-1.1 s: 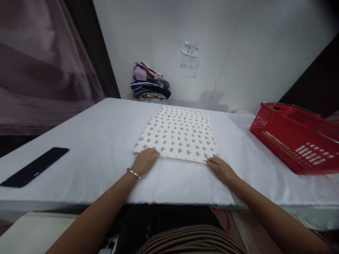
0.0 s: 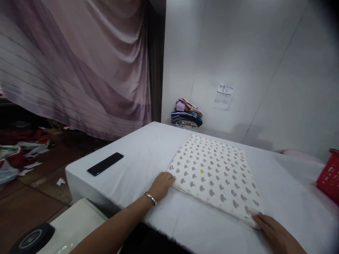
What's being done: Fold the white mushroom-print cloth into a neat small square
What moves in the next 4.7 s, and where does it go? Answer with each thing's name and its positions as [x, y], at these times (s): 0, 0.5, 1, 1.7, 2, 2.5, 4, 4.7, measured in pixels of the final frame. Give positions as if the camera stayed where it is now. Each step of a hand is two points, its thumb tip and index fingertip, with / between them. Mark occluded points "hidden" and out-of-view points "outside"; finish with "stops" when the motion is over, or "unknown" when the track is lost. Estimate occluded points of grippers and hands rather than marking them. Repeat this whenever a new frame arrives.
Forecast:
white mushroom-print cloth: [215, 171] [215, 172] [212, 168] [211, 166] [210, 165] [209, 164] [209, 165] [208, 167]
left hand: [170, 182]/[176, 182] [166, 184]/[170, 186] [183, 165]/[185, 162] [196, 150]/[191, 144] [192, 148]/[187, 143] [195, 142]/[190, 137] stops

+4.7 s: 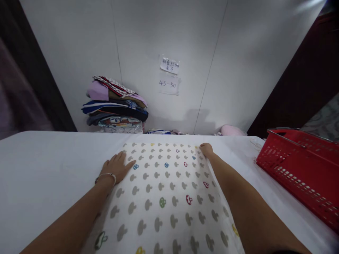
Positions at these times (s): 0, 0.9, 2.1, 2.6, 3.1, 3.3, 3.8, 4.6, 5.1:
white mushroom-print cloth: [163, 196] [164, 196] [166, 197] [165, 197] [162, 201] [163, 202] [162, 232] outside outside
left hand: [133, 161]/[125, 153] [133, 161]/[125, 153] [129, 147]/[129, 142] [137, 152]/[134, 146] [129, 175]/[126, 163] [129, 176]/[125, 164] outside unknown
right hand: [200, 148]/[199, 147] [201, 148]/[199, 147] [200, 148]/[199, 145] [199, 148]/[200, 145] [189, 158]/[190, 152] [190, 167]/[191, 160] outside/[234, 252] outside outside

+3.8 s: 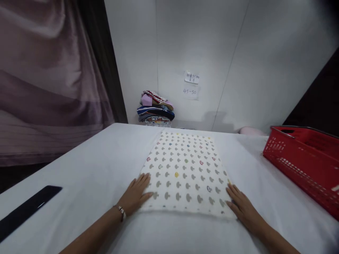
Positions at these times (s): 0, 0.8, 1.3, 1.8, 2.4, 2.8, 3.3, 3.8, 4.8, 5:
white mushroom-print cloth: [186, 168] [190, 175] [190, 177] [190, 175] stops
left hand: [151, 193]/[152, 178] [160, 221]/[167, 211] [175, 213]/[176, 210] [176, 209]/[175, 211] [175, 209]/[176, 208] [176, 209]/[177, 210] [187, 211]/[186, 215] [188, 210]/[189, 210] [182, 218]/[186, 217] [182, 219]/[186, 217]
right hand: [228, 203]/[224, 188] [220, 220]/[210, 210] [200, 218]/[195, 214] [199, 213]/[195, 213] [200, 214]/[195, 213] [199, 208]/[195, 207] [199, 209]/[194, 207] [199, 209]/[194, 206] [198, 217]/[192, 213] [199, 220]/[190, 213]

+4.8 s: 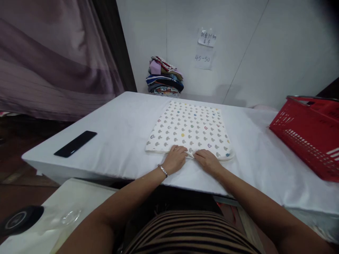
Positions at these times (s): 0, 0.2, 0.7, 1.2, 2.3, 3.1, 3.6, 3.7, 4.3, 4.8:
left hand: [184, 158]/[187, 158] [184, 158]/[187, 158] [184, 158]/[187, 158] [189, 154]/[191, 152] [188, 160]/[190, 157] [186, 154]/[189, 157] [185, 155]/[187, 158] [185, 155]/[187, 158] [185, 156]/[188, 159] [193, 160]/[193, 159]
right hand: [196, 159]/[191, 156] [197, 160]/[191, 156] [195, 158]/[193, 159] [195, 159]/[192, 159] [196, 159]/[193, 159] [217, 160]/[213, 157] [230, 149]/[231, 151] [229, 148]/[230, 152] [231, 150]/[233, 152] [231, 150]/[232, 154]

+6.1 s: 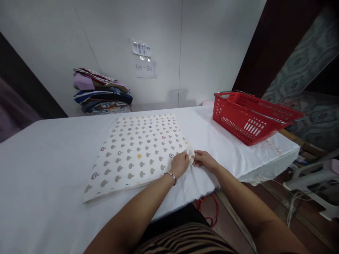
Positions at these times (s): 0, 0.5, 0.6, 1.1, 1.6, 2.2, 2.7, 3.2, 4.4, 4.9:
left hand: [187, 156]/[188, 158] [186, 156]/[187, 159] [186, 157]/[187, 159] [189, 158]/[189, 160] [192, 158]/[191, 161] [189, 155]/[189, 158] [193, 158]/[191, 161] [189, 158]/[189, 161] [194, 161]/[192, 162] [191, 163]/[193, 161]
right hand: [192, 157]/[191, 154] [192, 157]/[195, 157] [191, 157]/[193, 158] [194, 157]/[195, 159] [194, 155]/[195, 158] [193, 157]/[195, 159] [194, 157]/[196, 159] [194, 155]/[195, 159] [196, 158]/[198, 160] [191, 154]/[194, 160]

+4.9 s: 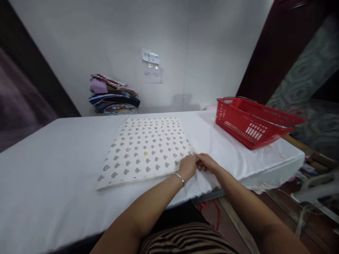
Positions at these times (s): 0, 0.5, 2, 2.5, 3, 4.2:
white mushroom-print cloth: [149, 147] [157, 147] [157, 150] [156, 150] [153, 151] [151, 149]
left hand: [193, 162]/[196, 160] [193, 168]/[194, 166] [95, 201]/[97, 193] [90, 199]/[91, 197] [85, 205]/[98, 194] [129, 159]/[126, 152]
right hand: [194, 153]/[197, 159] [195, 160]/[199, 164] [197, 159]/[199, 152] [196, 159]/[198, 153] unknown

